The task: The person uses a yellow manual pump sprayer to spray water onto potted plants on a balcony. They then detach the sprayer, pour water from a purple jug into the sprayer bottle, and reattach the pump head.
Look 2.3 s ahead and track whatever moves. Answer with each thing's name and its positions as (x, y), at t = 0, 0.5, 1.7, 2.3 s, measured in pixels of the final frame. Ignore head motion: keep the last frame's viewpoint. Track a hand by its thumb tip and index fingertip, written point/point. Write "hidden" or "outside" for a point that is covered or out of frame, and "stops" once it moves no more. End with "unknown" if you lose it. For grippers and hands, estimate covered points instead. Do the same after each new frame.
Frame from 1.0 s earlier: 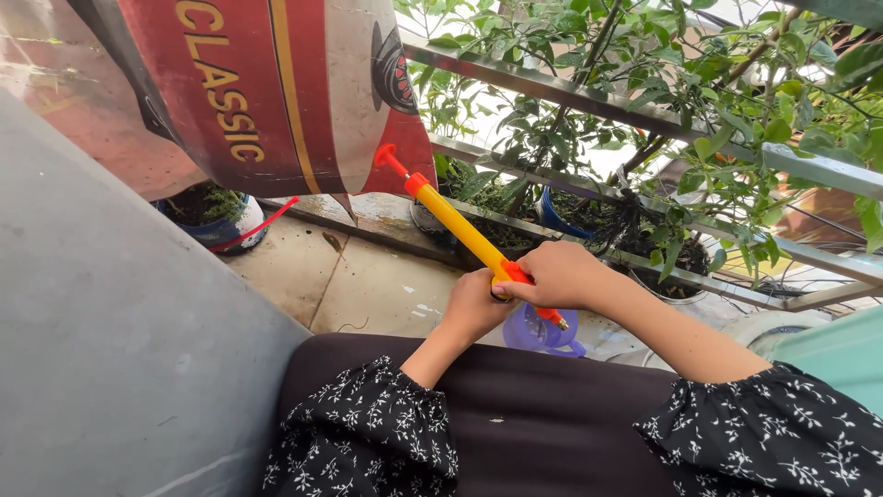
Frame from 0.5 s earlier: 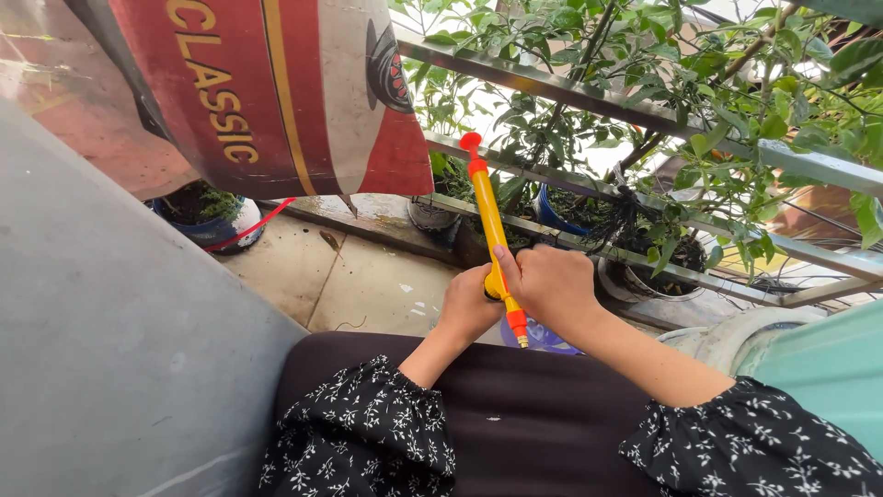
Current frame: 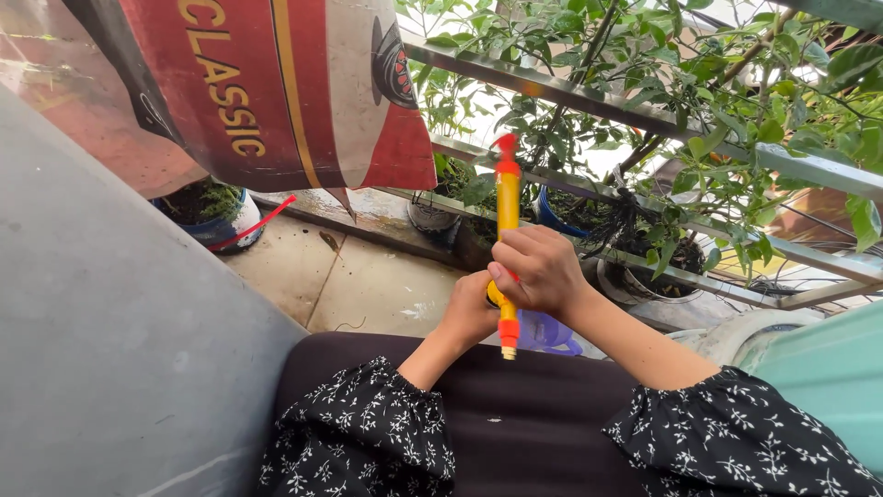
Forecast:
yellow and orange pump sprayer head: (508, 246) (501, 238) (539, 354) (540, 369)
left hand: (513, 306)/(504, 296) (500, 303)/(496, 289) (501, 300)/(492, 280) (520, 304)/(514, 284)
right hand: (493, 268)/(505, 265) (456, 254)/(478, 257) (496, 261)/(483, 279) (527, 297)/(503, 285)

